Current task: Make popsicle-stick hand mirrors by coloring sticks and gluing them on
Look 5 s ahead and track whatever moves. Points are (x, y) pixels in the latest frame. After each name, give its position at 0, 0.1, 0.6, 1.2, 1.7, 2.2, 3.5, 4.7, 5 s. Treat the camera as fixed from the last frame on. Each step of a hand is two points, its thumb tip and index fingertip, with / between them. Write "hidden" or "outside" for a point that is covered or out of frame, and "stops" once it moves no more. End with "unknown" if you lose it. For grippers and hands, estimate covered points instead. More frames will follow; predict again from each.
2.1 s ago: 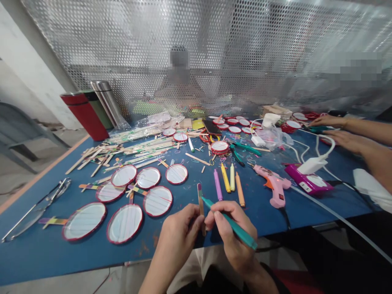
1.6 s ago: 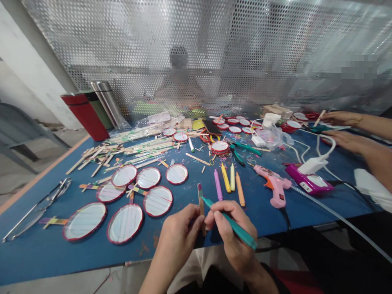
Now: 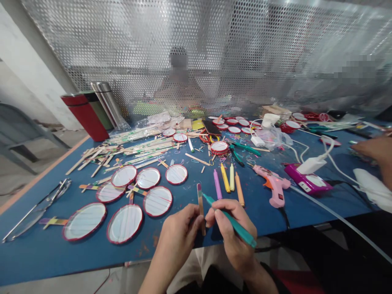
teal marker: (230, 220) (229, 220) (230, 220) (230, 221) (230, 222) (232, 221) (233, 221) (252, 184) (252, 184)
right hand: (215, 211)/(213, 209) (215, 211)/(213, 209) (216, 210)/(213, 211) (216, 211)/(213, 213) (215, 211)/(212, 212) (217, 210)/(214, 211) (219, 210)/(215, 207) (236, 188)/(237, 189) (235, 188)/(239, 191)

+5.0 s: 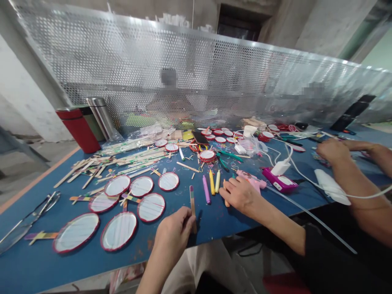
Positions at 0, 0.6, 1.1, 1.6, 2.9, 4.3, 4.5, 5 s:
orange marker: (225, 194) (218, 221) (212, 224) (213, 224) (214, 223) stops
right hand: (221, 190)/(224, 193) (205, 211)/(204, 212) (199, 217)/(198, 212) (199, 217)/(199, 211) (201, 216)/(201, 209) (200, 217)/(201, 211) (202, 216)/(202, 211) (202, 214)/(202, 211)

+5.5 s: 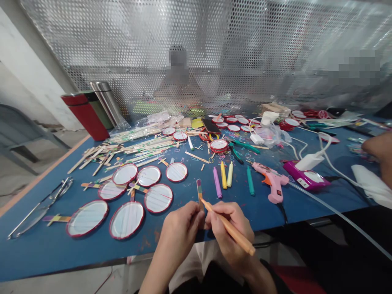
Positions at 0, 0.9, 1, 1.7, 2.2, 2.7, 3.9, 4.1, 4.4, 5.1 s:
wooden popsicle stick with colored tip: (201, 202) (209, 190) stops
orange marker: (228, 225) (242, 207) (239, 208) (232, 205) stops
left hand: (201, 212)/(201, 222) (215, 196)/(213, 204) stops
right hand: (212, 214)/(211, 210) (229, 193)/(227, 192) (227, 195)/(224, 194) (220, 194)/(218, 193) (222, 192)/(219, 193) (219, 193)/(218, 191) (223, 191)/(221, 191) (222, 190)/(219, 190) stops

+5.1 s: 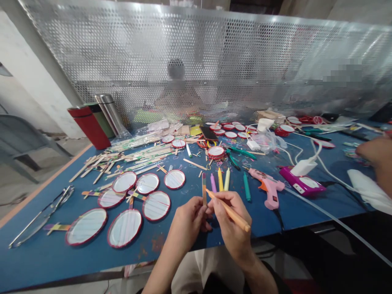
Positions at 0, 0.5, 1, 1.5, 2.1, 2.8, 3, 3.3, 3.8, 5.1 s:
orange marker: (228, 209) (228, 211) (228, 211) (230, 209) (228, 211) (239, 190) stops
right hand: (216, 198)/(214, 199) (215, 199)/(213, 200) (216, 198)/(214, 201) (218, 198)/(216, 200) (215, 199)/(214, 201) (239, 188)/(234, 181) (236, 188)/(230, 181) (226, 182)/(224, 185) (231, 180)/(227, 183) (217, 193)/(218, 195)

